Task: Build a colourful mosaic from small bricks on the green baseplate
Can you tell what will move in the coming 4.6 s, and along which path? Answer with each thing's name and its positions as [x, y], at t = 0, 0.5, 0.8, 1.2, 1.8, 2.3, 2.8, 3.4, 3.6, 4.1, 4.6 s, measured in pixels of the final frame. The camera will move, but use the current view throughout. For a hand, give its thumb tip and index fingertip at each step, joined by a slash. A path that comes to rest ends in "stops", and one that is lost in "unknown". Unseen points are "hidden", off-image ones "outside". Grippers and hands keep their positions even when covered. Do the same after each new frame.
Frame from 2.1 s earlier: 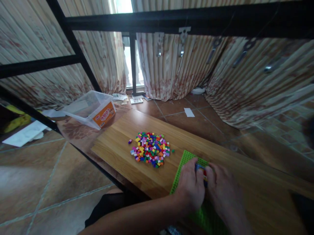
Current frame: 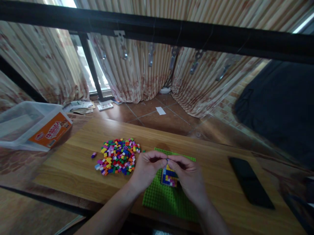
small pale blue brick: [167, 159] [176, 156] [169, 158] [165, 158] [164, 158] [167, 158] hidden hidden hidden [166, 160] [166, 159]
left hand: [170, 161]/[168, 159] [162, 158]/[161, 155] [161, 162]/[165, 158] [159, 165]/[168, 159] [158, 165]/[166, 160] [157, 162]/[164, 155] [164, 160]/[166, 155] [159, 158]/[164, 155] [160, 159]/[165, 156] [162, 163]/[168, 162] [163, 165]/[169, 165]
right hand: [168, 161]/[166, 159] [177, 156]/[173, 153] [172, 159]/[167, 157] [169, 159]/[164, 158] [168, 159]/[162, 159] [169, 159]/[166, 155] [169, 163]/[164, 158] [174, 158]/[173, 158] [171, 161]/[170, 161] [169, 161]/[169, 160] [167, 160]/[168, 158]

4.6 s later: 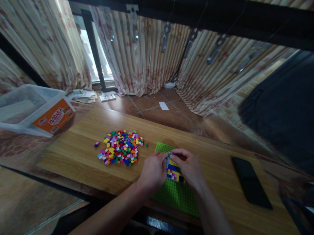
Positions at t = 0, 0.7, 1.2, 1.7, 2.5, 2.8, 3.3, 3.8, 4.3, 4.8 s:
small green brick: [147, 144] hidden hidden [168, 150] [168, 150] [168, 153] [169, 153] [169, 154] stops
left hand: [166, 159]/[171, 159] [145, 145]/[149, 147] [142, 147]/[146, 148] [168, 151]/[167, 151] [170, 151]/[170, 148] [164, 155]/[169, 152] [164, 158]/[171, 153] [165, 158]/[171, 153] [165, 159]/[172, 155] [147, 144]/[151, 144]
right hand: [170, 155]/[170, 153] [184, 148]/[181, 149] [183, 148]/[179, 150] [181, 151]/[176, 148] [180, 152]/[177, 151] [178, 154]/[174, 155] [174, 155]/[172, 154] [175, 154]/[172, 154] [174, 154]/[172, 154] [184, 148]/[180, 148]

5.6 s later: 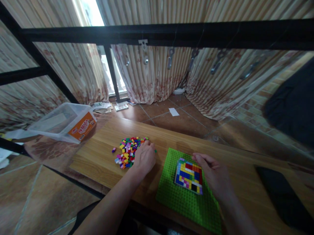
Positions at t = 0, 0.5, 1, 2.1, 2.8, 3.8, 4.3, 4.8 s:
small teal-green brick: hidden [179, 156] [184, 161] stops
left hand: [152, 151]/[153, 153] [178, 159]/[178, 161] [183, 163]/[183, 166] [175, 165]/[183, 162] [178, 166]/[185, 168] [181, 163]/[186, 154] [175, 164]/[180, 158] [177, 169]/[184, 164]
right hand: [196, 155]/[192, 156] [183, 160]/[181, 157] [186, 162]/[184, 164] [186, 163]/[187, 165] [185, 164]/[184, 162] [184, 161]/[181, 162] [192, 162]/[189, 163] [189, 161]/[186, 163]

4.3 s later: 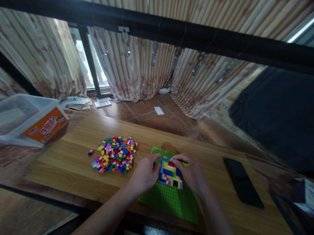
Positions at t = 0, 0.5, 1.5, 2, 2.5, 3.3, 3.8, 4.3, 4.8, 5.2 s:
small red brick: hidden hidden hidden hidden hidden [167, 158] [175, 161] [181, 158] [176, 161] [171, 163]
left hand: [158, 164]/[163, 157] [160, 168]/[167, 162] [160, 167]/[166, 162] [134, 147]/[137, 147] [132, 146]/[135, 148] [168, 162]/[169, 153] [165, 159]/[166, 157] [161, 158]/[163, 158] [160, 159]/[163, 159] [160, 160]/[165, 161]
right hand: [174, 160]/[171, 161] [172, 159]/[169, 162] [172, 156]/[168, 158] [173, 157]/[170, 160] [177, 155]/[173, 158] [167, 161]/[165, 160] [177, 157]/[176, 158] [182, 156]/[179, 155] [176, 162]/[174, 161] [174, 164]/[171, 166]

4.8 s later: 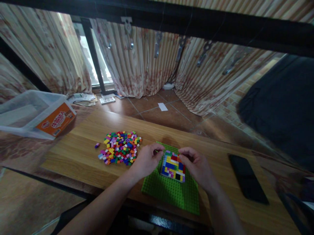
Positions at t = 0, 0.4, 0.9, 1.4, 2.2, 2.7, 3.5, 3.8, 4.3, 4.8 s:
small red brick: [179, 155] [172, 157] [170, 158] [169, 157] hidden hidden hidden [173, 155] [172, 154] [171, 151]
left hand: [163, 153]/[166, 153] [163, 154]/[168, 155] [163, 156]/[169, 156] [163, 156]/[170, 155] [163, 157]/[170, 155] [164, 150]/[167, 147] [163, 152]/[167, 149] [162, 156]/[167, 154] [162, 159]/[170, 156] [148, 147]/[152, 144]
right hand: [179, 156]/[176, 155] [177, 158]/[174, 160] [175, 157]/[172, 157] [174, 156]/[171, 155] [173, 155]/[171, 153] [172, 152]/[168, 151] [178, 150]/[177, 149] [174, 154]/[174, 153] stops

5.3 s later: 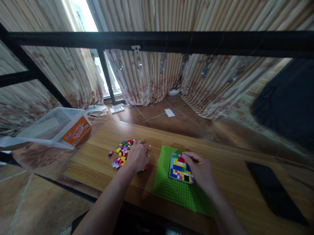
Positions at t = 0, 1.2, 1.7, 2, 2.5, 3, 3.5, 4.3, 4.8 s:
left hand: [146, 154]/[151, 153] [182, 162]/[181, 161] [170, 155]/[173, 155] [172, 161]/[174, 156] [172, 163]/[175, 157] [173, 164]/[175, 158] [173, 164]/[176, 159] [122, 142]/[127, 138] [138, 147]/[140, 146]
right hand: [184, 155]/[181, 155] [180, 161]/[178, 159] [188, 160]/[184, 160] [184, 160]/[180, 160] [183, 159]/[181, 158] [184, 155]/[184, 155] [181, 156]/[182, 158] [197, 157]/[194, 158] [194, 157]/[192, 159]

